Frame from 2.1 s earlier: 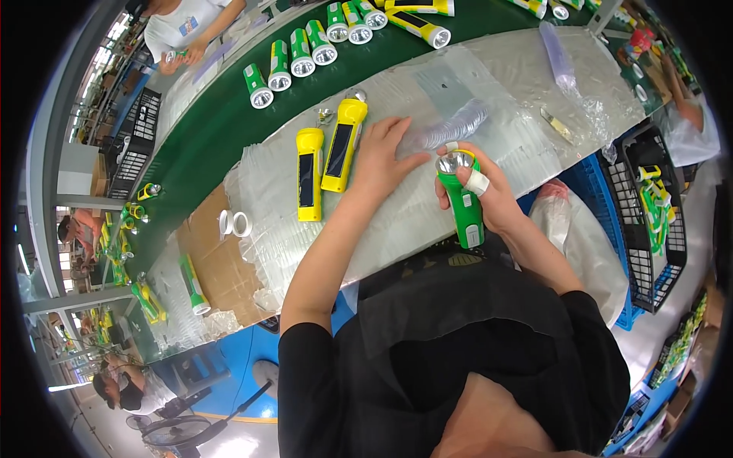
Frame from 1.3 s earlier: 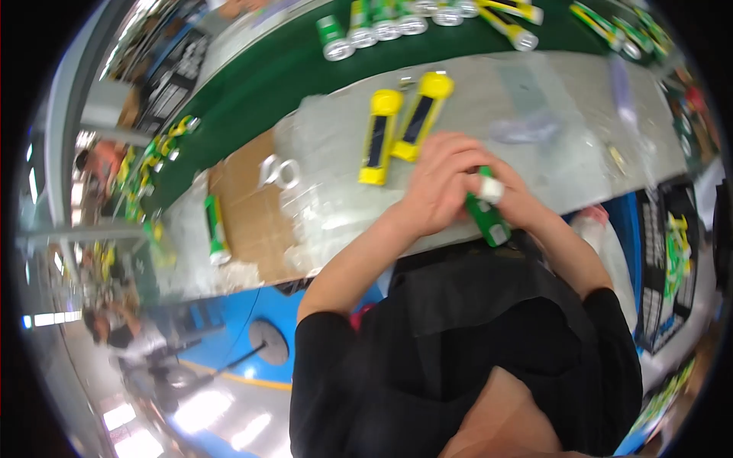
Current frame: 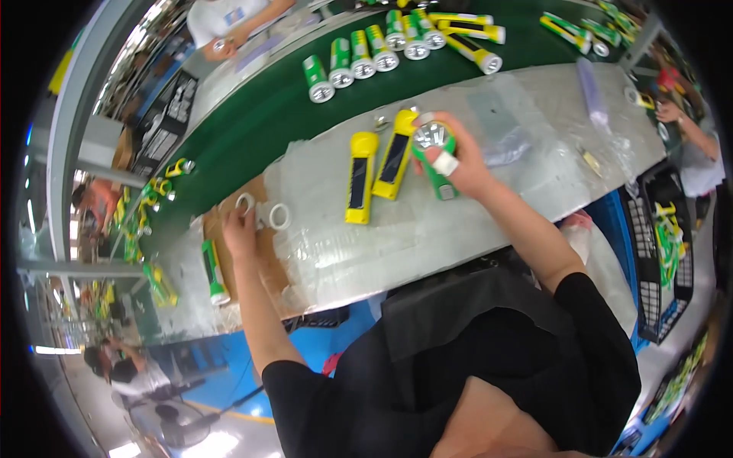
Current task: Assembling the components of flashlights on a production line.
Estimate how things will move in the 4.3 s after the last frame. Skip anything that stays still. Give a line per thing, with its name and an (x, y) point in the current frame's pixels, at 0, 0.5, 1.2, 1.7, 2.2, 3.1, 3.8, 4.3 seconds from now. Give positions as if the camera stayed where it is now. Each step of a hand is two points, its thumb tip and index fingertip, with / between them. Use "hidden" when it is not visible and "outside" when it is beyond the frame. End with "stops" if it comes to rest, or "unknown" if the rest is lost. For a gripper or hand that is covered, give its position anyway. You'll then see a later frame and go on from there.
green and yellow flashlight: (438, 158) (436, 164) (458, 170) (457, 175) (453, 170) (290, 72) (326, 68) (326, 68)
yellow solar flashlight: (360, 177) (360, 177) (360, 177) (360, 177) (360, 177) (360, 177) (360, 180) (465, 229)
white plastic ring: (245, 204) (422, 135) (462, 137) (462, 139) (455, 128) (274, 85) (321, 84) (321, 84)
left hand: (251, 209)/(246, 206) (420, 163)/(413, 142) (465, 164)/(459, 134) (471, 165)/(464, 138) (455, 160)/(452, 134) (294, 79)/(278, 78) (377, 175)/(348, 136) (450, 187)/(444, 135)
right hand: (423, 148)/(417, 122) (421, 158)/(414, 127) (485, 159)/(469, 123) (480, 152)/(475, 128) (453, 149)/(469, 115) (396, 116)/(381, 90) (382, 158)/(388, 153) (451, 228)/(428, 210)

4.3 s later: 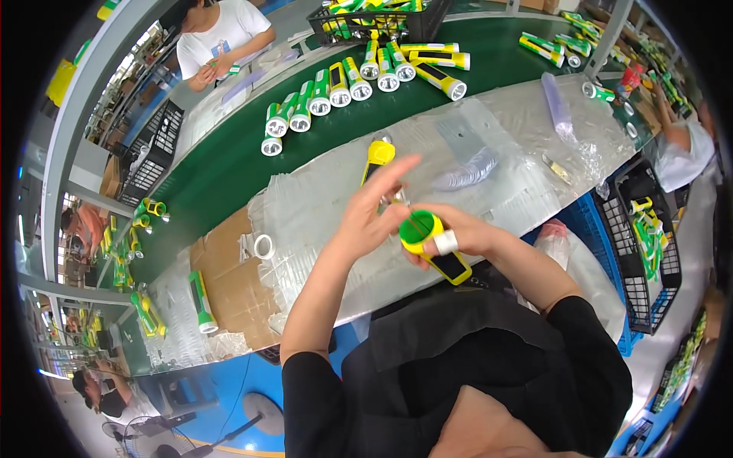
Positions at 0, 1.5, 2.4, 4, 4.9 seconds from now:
yellow solar flashlight: (435, 246) (460, 245) (402, 197) (431, 202) (430, 212)
white plastic ring: (263, 246) (263, 246) (298, 214) (437, 170) (418, 200)
left hand: (418, 209)/(409, 161) (439, 224)/(447, 196) (305, 230)/(294, 227) (447, 195)/(439, 169) (443, 189)/(438, 162)
right hand: (421, 246)/(400, 232) (445, 219)/(431, 207) (391, 189)/(383, 166) (458, 181)/(451, 164) (427, 250)/(406, 222)

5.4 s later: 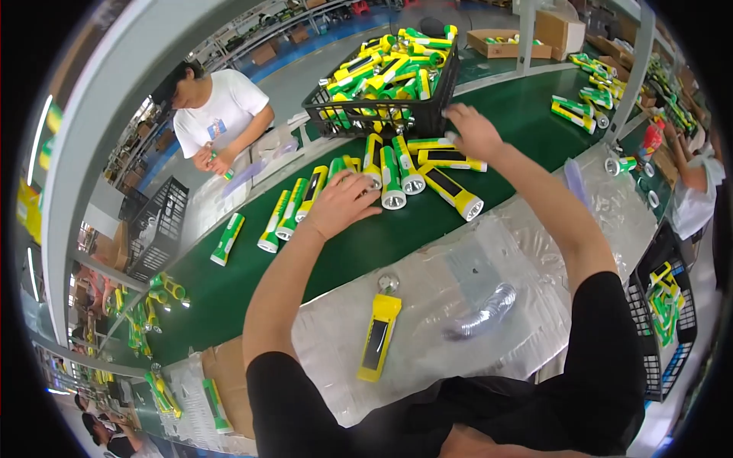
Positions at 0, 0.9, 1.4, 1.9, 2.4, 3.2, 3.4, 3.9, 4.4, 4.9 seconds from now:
yellow solar flashlight: (354, 174) (364, 196) (356, 210) (367, 204) stops
white plastic ring: (391, 317) (364, 204) (363, 217) (362, 231) stops
black crate of flashlights: (384, 86) (371, 108) (358, 116) (360, 112) (360, 114) (375, 118) (356, 121) stops
left hand: (378, 211)/(375, 194) (385, 175)/(376, 160) (388, 186)/(380, 168) (371, 171)/(362, 154) (379, 164)/(370, 153) (397, 187)/(392, 167) (365, 177)/(355, 162) (292, 199)/(284, 192) outside/(545, 375) unknown
right hand: (449, 136)/(446, 112) (407, 104)/(422, 106) (378, 107)/(400, 108) (376, 127)/(386, 113) (366, 106)/(384, 93) (363, 108)/(375, 92) (367, 140)/(367, 122) (426, 162)/(413, 151) (602, 353)/(610, 337) (602, 312)/(605, 289)

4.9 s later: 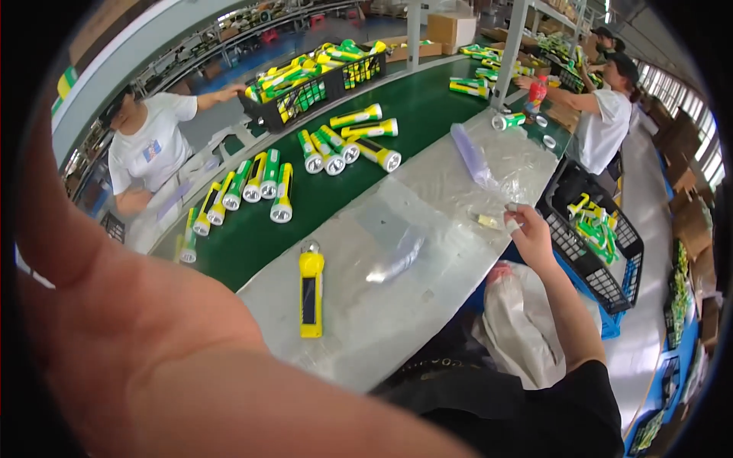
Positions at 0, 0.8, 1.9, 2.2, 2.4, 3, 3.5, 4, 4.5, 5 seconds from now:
green and yellow flashlight: (508, 120) (504, 98) (378, 385) (357, 389) (365, 393) (347, 419) (414, 391) (468, 339) (452, 339) (468, 371)
white plastic ring: (498, 123) hidden (328, 393) (337, 366) (344, 359) (360, 341) (353, 348) (352, 351) (352, 346) (364, 335)
left hand: (335, 217)/(192, 51) (382, 204)/(387, 168) (359, 348)/(354, 317) (358, 324)/(361, 308) (351, 315)/(369, 314) (343, 301)/(379, 305) (328, 320)/(365, 318) (327, 327)/(362, 325) (325, 327)/(358, 319) (334, 319)/(372, 311)
right hand: (515, 228)/(509, 207) (508, 132)/(503, 116) (415, 392)/(400, 383) (412, 345)/(407, 322) (428, 369)/(408, 346) (467, 341)/(448, 307) (520, 322)/(528, 300) (513, 314)/(515, 304) (505, 317)/(507, 312) (548, 324)/(527, 317)

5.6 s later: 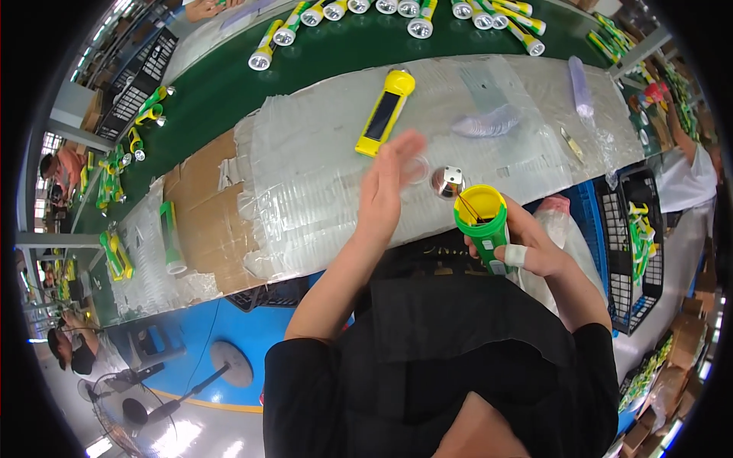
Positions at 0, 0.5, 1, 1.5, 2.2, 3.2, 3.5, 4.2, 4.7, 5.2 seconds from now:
green and yellow flashlight: (486, 227) (473, 222) (487, 206) (491, 198) (462, 178) (465, 154) (472, 152) (484, 158) (483, 158) (460, 153)
white plastic ring: (413, 171) hidden hidden hidden hidden (466, 117) (472, 122) (509, 131) (507, 122) (460, 119)
left hand: (384, 147)/(407, 129) (479, 213)/(474, 178) (476, 135)/(466, 108) (481, 152)/(485, 118) (456, 141)/(463, 113) (476, 148)/(476, 120) (481, 156)/(483, 121) (516, 159)/(518, 129) (514, 149)/(512, 120) (484, 128)/(463, 110)
right hand: (496, 252)/(471, 211) (461, 233)/(455, 181) (513, 165)/(487, 151) (511, 164)/(487, 147) (465, 145)/(449, 131) (470, 136)/(468, 104) (495, 135)/(479, 92) (543, 143)/(526, 121) (513, 145)/(516, 107) (436, 179)/(443, 160)

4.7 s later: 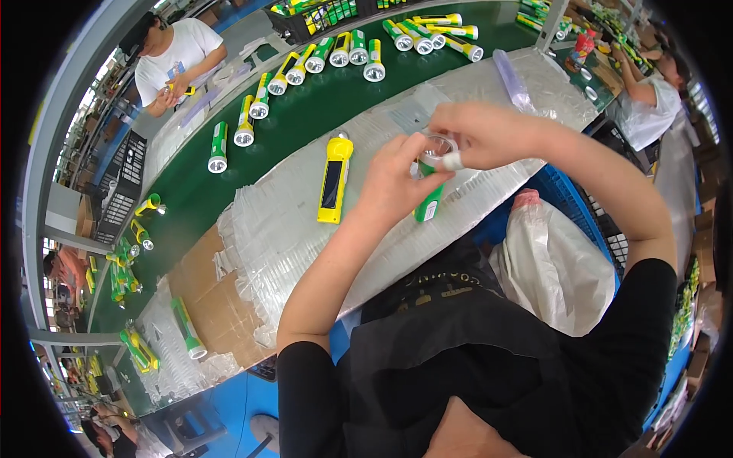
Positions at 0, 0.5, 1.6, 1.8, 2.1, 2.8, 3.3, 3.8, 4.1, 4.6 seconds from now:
green and yellow flashlight: (432, 189) (412, 191) (412, 57) (444, 65) stops
white plastic ring: (439, 150) (400, 162) (415, 72) (445, 76) stops
handful of white rings: hidden hidden hidden hidden (528, 293) (509, 287) (501, 289) (503, 287) (509, 287) (529, 283)
left hand: (448, 175)/(436, 150) (413, 168)/(389, 159) (433, 76)/(431, 62) (556, 269)/(557, 263) (516, 286)/(534, 264) (490, 286)/(505, 272) (486, 291)/(503, 276) (484, 293)/(495, 280) (493, 289)/(505, 282) (513, 286)/(525, 281)
right hand: (440, 175)/(438, 135) (394, 224)/(396, 204) (545, 312)/(548, 309) (506, 303)/(518, 295) (531, 308)/(542, 304) (507, 303)/(523, 293) (493, 301)/(505, 292) (497, 298)/(503, 288) (501, 301)/(509, 289) (522, 296)/(534, 282)

